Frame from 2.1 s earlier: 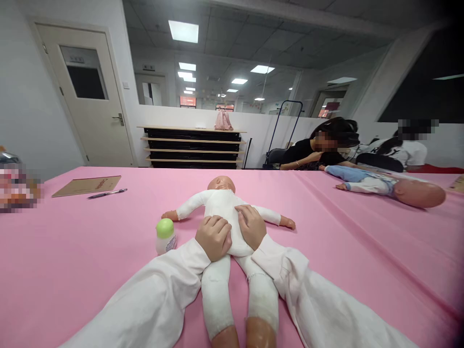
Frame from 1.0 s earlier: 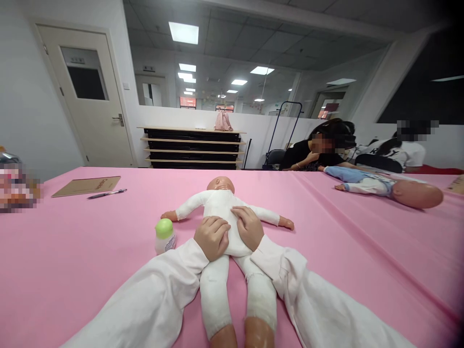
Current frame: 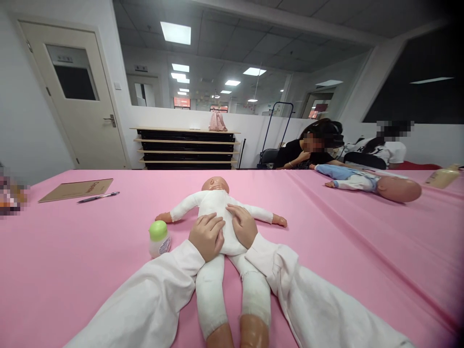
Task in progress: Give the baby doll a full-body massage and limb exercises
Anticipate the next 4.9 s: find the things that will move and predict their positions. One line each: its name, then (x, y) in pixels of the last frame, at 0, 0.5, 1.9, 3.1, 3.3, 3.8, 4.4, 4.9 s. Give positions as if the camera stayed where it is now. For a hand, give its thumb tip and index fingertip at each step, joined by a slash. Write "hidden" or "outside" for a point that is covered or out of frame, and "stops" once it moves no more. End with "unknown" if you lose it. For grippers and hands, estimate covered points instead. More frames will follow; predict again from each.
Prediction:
left hand: (220, 229)/(227, 221) (223, 230)/(229, 220) (234, 246)/(248, 239) (238, 233)/(239, 220) (227, 226)/(227, 216) (239, 243)/(233, 247) (233, 236)/(231, 243) (251, 249)/(263, 251)
right hand: (235, 216)/(225, 207) (232, 213)/(224, 202) (203, 206)/(196, 207) (238, 220)/(229, 209) (238, 221)/(230, 209) (221, 217)/(216, 213) (222, 202)/(216, 192) (230, 212)/(224, 199)

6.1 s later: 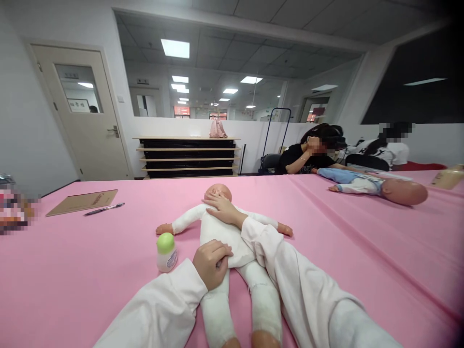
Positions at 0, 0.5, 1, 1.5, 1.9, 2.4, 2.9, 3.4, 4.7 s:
left hand: (225, 253)/(233, 256) (226, 254)/(233, 257) (248, 243)/(247, 228) (223, 249)/(224, 235) (224, 265)/(237, 265) (223, 265)/(236, 263) (259, 266)/(270, 250) (238, 252)/(235, 237) (244, 251)/(248, 238)
right hand: (206, 209)/(200, 202) (237, 228)/(231, 214) (241, 235)/(233, 220) (240, 241)/(227, 232) (209, 232)/(198, 228) (219, 221)/(221, 204) (235, 224)/(229, 212) (234, 225)/(228, 218) (229, 228)/(227, 217)

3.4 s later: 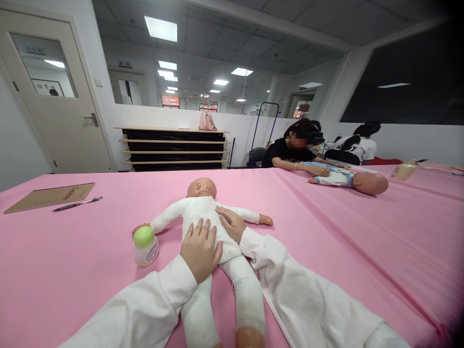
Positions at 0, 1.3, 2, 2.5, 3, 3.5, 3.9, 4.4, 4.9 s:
left hand: (220, 242)/(218, 228) (226, 241)/(231, 228) (196, 211)/(198, 199) (194, 212)/(188, 201) (191, 215)/(175, 208) (191, 216)/(188, 203) (192, 217)/(177, 210) (191, 217)/(190, 202) (191, 218)/(177, 209)
right hand: (218, 216)/(212, 210) (214, 220)/(212, 209) (222, 216)/(217, 207) (219, 216)/(217, 203) (222, 217)/(225, 206) (222, 217)/(216, 206) (222, 218)/(222, 208) (222, 217)/(215, 207) (223, 217)/(223, 209)

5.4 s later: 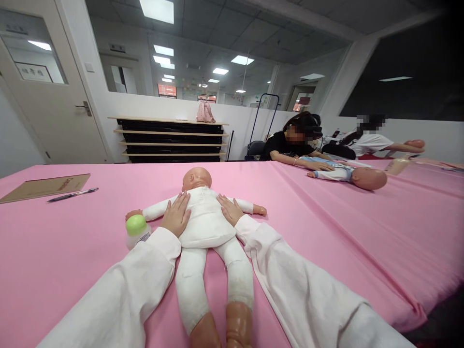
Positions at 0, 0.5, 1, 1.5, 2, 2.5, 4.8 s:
right hand: (221, 206)/(215, 197) (224, 205)/(223, 196) (226, 205)/(224, 188) (225, 204)/(223, 189) (222, 205)/(220, 189) (221, 204)/(215, 196) (221, 205)/(216, 196)

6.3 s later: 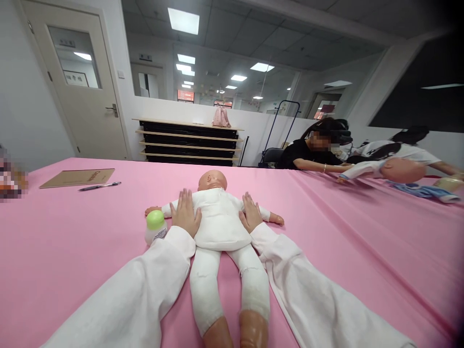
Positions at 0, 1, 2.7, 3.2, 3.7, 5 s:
left hand: (198, 208)/(190, 192) (196, 207)/(186, 196) (193, 208)/(192, 194) (188, 207)/(180, 198) (183, 214)/(178, 199) (213, 274)/(229, 260)
right hand: (240, 211)/(241, 195) (240, 212)/(241, 200) (237, 210)/(239, 202) (245, 210)/(248, 203) (222, 239)/(214, 219) (250, 279)/(229, 267)

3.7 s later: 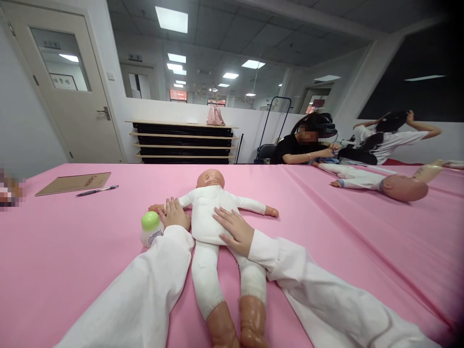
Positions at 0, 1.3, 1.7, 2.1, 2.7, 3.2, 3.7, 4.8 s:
left hand: (182, 212)/(176, 198) (213, 265)/(228, 251) (213, 301)/(230, 298) (222, 324)/(237, 316) (226, 216)/(225, 215) (217, 219)/(216, 222) (214, 209)/(212, 212) (214, 204)/(213, 203)
right hand: (220, 233)/(212, 215) (247, 266)/(228, 258) (250, 276)/(231, 275) (250, 299)/(233, 292) (225, 213)/(217, 207) (224, 227)/(219, 217) (222, 210)/(218, 209) (217, 204)/(215, 200)

